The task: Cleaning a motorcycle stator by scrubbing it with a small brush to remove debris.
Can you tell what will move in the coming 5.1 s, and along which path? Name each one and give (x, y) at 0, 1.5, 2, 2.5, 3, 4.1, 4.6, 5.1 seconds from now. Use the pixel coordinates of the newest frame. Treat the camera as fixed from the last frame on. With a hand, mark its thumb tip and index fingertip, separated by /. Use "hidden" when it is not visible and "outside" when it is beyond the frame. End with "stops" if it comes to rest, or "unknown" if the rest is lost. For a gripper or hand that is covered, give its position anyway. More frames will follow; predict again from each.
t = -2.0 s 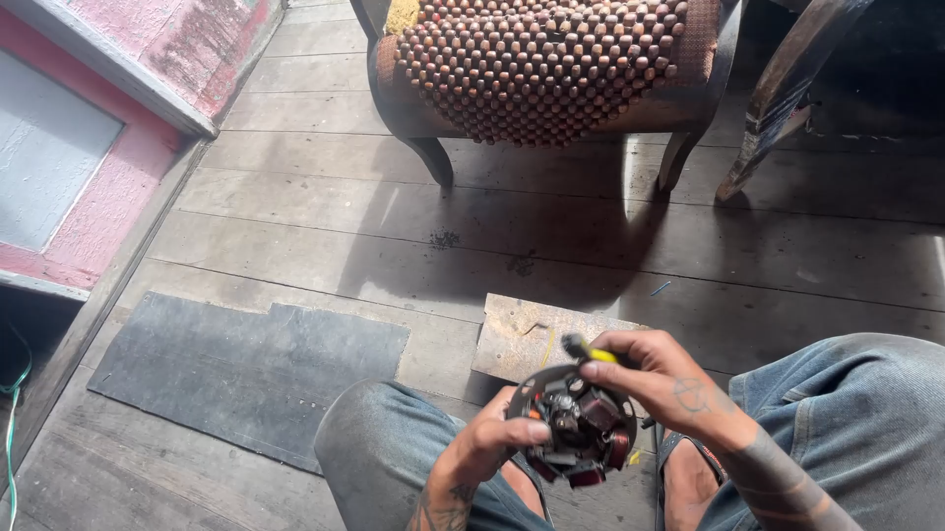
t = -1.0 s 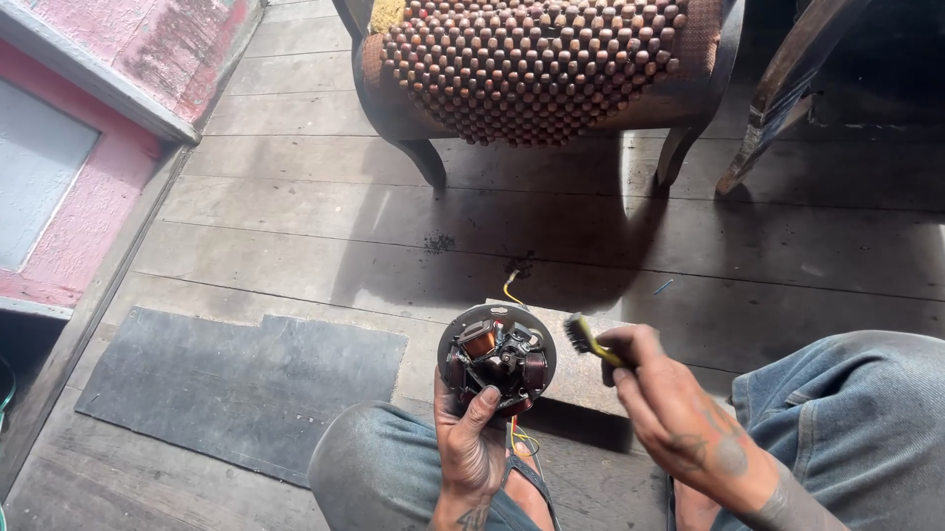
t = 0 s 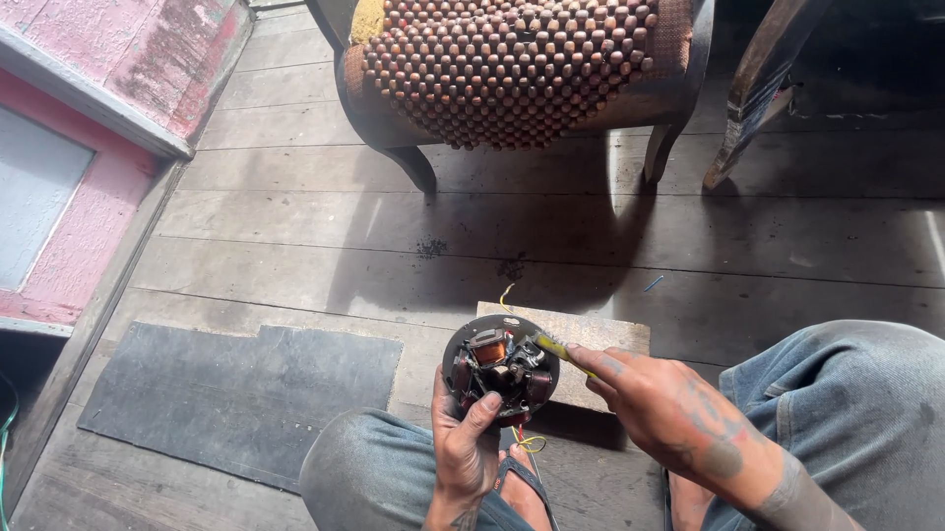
round motorcycle stator with copper coils: (501, 369) (540, 392) (542, 392) (533, 386) (520, 374) (507, 374) (497, 374) (488, 373)
small yellow-handled wire brush: (608, 376) (633, 338) (629, 337) (628, 348) (620, 360) (642, 371) (742, 320) (689, 325)
left hand: (495, 394)/(475, 351) (549, 416)/(529, 374) (551, 417)/(534, 378) (536, 407)/(521, 365) (514, 394)/(500, 362) (480, 368)/(470, 353) unknown
right hand: (594, 388)/(567, 356) (603, 358)/(569, 336) (601, 358)/(568, 342) (612, 363)/(577, 340) (599, 375)/(576, 348) (612, 353)/(602, 332) (715, 295)/(728, 277) (662, 313)/(670, 299)

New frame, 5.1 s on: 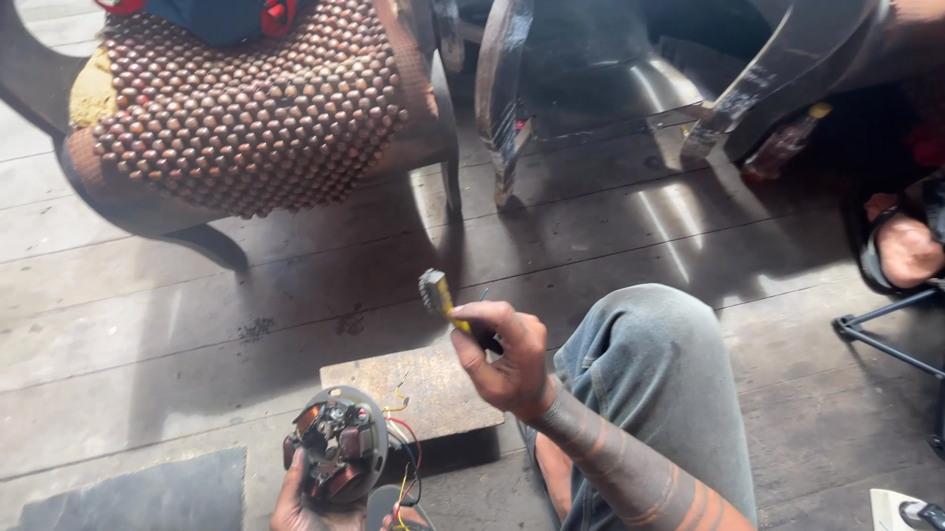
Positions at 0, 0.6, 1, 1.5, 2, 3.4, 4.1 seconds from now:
round motorcycle stator with copper coils: (337, 445) (331, 449) (322, 453) (323, 459) (347, 452) (357, 421) (358, 423)
small yellow-handled wire brush: (480, 333) (486, 335) (494, 333) (492, 333) (487, 328) (454, 349) (433, 394)
left hand: (297, 455)/(291, 443) (291, 461)/(285, 446) (284, 469)/(273, 454) (283, 474)/(270, 458) (313, 468)/(316, 448) (331, 432)/(328, 411) (346, 441)/(330, 418)
right hand: (457, 330)/(457, 316) (464, 331)/(467, 316) (471, 330)/(473, 313) (471, 328)/(474, 311) (467, 328)/(469, 312) (437, 352)/(424, 324) (423, 400)/(393, 389)

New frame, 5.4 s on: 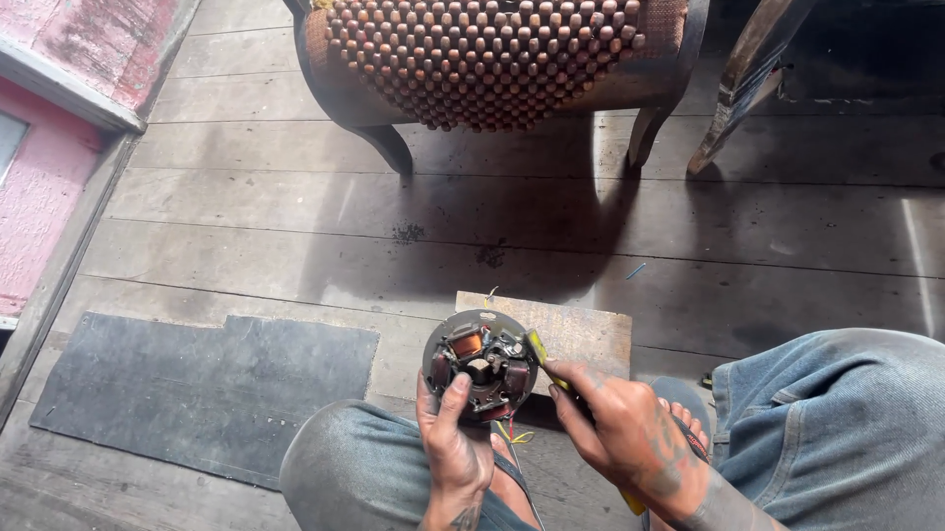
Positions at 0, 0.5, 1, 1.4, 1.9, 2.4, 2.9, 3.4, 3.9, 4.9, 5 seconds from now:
round motorcycle stator with copper coils: (480, 364) (487, 369) (451, 362) (491, 372) (490, 374) (482, 372) (475, 373) (464, 373) (458, 371) (439, 370) (444, 372)
small yellow-handled wire brush: (576, 406) (577, 376) (654, 338) (607, 359) (655, 329) (626, 369) (576, 412) (568, 414) (562, 419) (576, 427) (574, 424)
left hand: (462, 377)/(446, 348) (470, 381)/(457, 349) (422, 372)/(422, 344) (472, 376)/(465, 350) (464, 372)/(463, 348) (459, 379)/(453, 354) (453, 385)/(442, 356) (444, 384)/(433, 356) (439, 383)/(429, 355) (397, 389)/(413, 360) (403, 389)/(421, 363)
right hand: (560, 399)/(549, 369) (556, 381)/(537, 349) (614, 353)/(594, 343) (597, 396)/(554, 393) (611, 358)/(584, 367) (595, 369)/(585, 349) (556, 402)/(547, 377) (545, 399)/(536, 376) (537, 398)/(529, 376) (556, 423)/(544, 402) (556, 419)/(546, 397)

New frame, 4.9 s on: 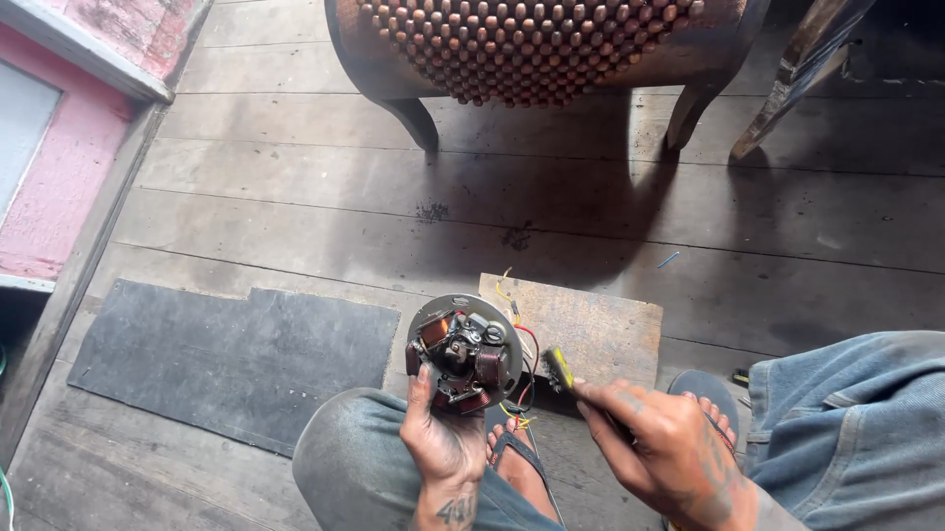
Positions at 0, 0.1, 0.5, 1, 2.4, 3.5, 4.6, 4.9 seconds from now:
round motorcycle stator with copper coils: (464, 353) (469, 355) (479, 361) (487, 367) (516, 376) (547, 392) (509, 380) (522, 386)
small yellow-handled wire brush: (608, 417) (606, 414) (607, 416) (610, 411) (638, 371) (689, 354) (735, 380) (686, 364)
left hand: (422, 370)/(438, 342) (427, 371)/(445, 345) (447, 381)/(447, 345) (463, 395)/(442, 349) (503, 402)/(476, 376) (543, 415)/(523, 391) (493, 397)/(484, 375) (508, 400)/(495, 386)
right hand: (587, 412)/(575, 390) (587, 409)/(578, 385) (587, 410)/(579, 385) (591, 404)/(583, 383) (610, 366)/(589, 350) (644, 363)/(620, 346) (676, 387)/(654, 375) (648, 371)/(623, 349)

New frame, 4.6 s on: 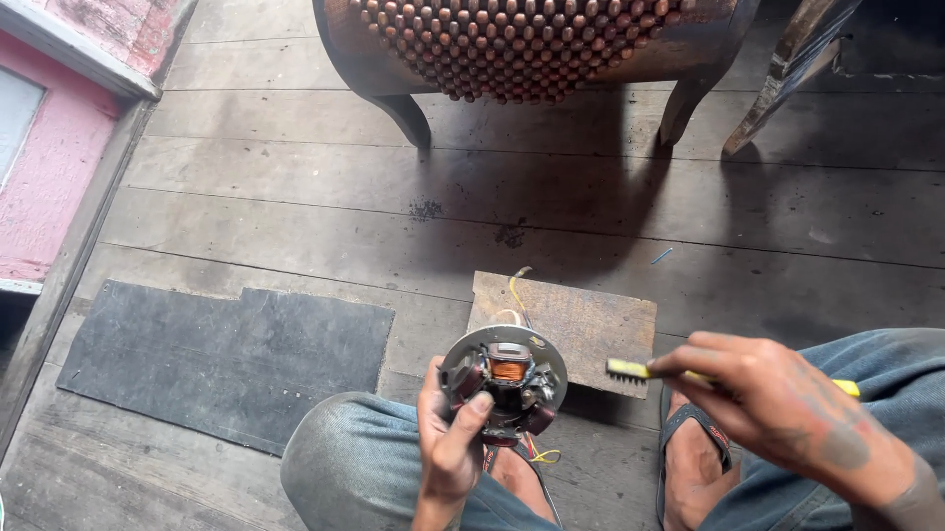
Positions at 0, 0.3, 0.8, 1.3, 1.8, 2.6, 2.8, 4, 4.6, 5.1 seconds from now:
round motorcycle stator with copper coils: (503, 381) (517, 387) (541, 394) (471, 364) (488, 367) (440, 349) (486, 359) (550, 406) (553, 417) (551, 425)
small yellow-handled wire brush: (729, 381) (682, 365) (666, 369) (698, 356) (604, 403) (622, 387) (611, 386) (655, 345) (624, 358) (615, 362)
left hand: (488, 398)/(478, 375) (503, 402)/(490, 387) (536, 407)/(524, 381) (440, 380)/(431, 347) (479, 388)/(461, 364) (403, 361)/(415, 332) (451, 362)/(447, 340) (563, 427)/(542, 390) (583, 435)/(555, 394) (580, 437)/(560, 390)
right hand: (671, 387)/(648, 375) (644, 372)/(619, 349) (634, 373)/(600, 356) (666, 361)/(642, 342) (587, 399)/(567, 359) (590, 399)/(567, 377) (589, 408)/(547, 405) (622, 363)/(589, 358) (598, 384)/(569, 381) (600, 380)/(560, 384)

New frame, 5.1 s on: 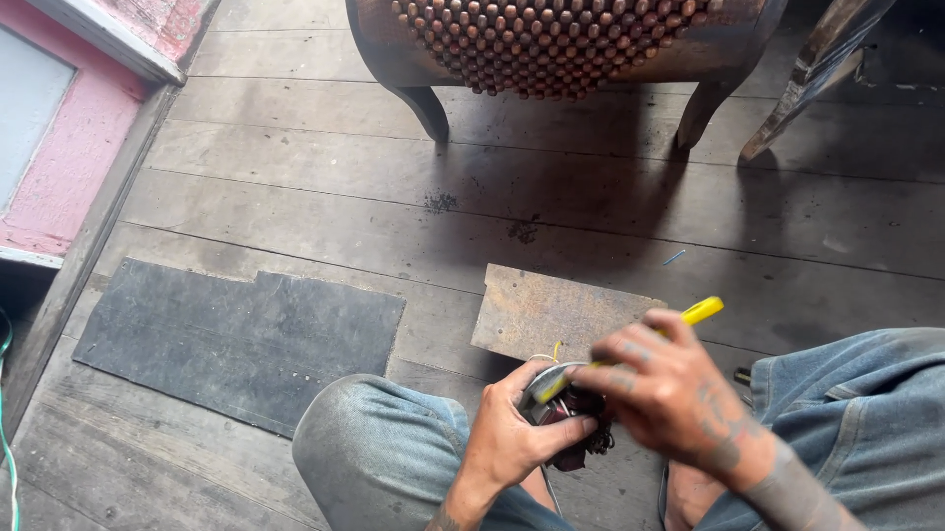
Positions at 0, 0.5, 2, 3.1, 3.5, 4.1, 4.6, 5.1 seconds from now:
round motorcycle stator with copper coils: (564, 410) (553, 402) (547, 382) (480, 345) (505, 356) (440, 338) (499, 354) (512, 360)
small yellow-handled wire brush: (631, 350) (676, 336) (669, 360) (678, 342) (610, 377) (601, 403) (622, 367) (648, 333)
left hand: (593, 421)/(575, 377) (577, 417)/(561, 362) (535, 395)/(519, 350) (443, 359)/(427, 330) (480, 377)/(458, 350) (397, 355)/(391, 327) (461, 356)/(461, 331) (475, 358)/(465, 334)
right hand: (615, 367)/(575, 368) (630, 357)/(606, 346) (625, 361)/(607, 342) (649, 346)/(624, 328) (587, 382)/(571, 351) (576, 406)/(558, 380) (583, 398)/(560, 394) (627, 355)/(596, 359)

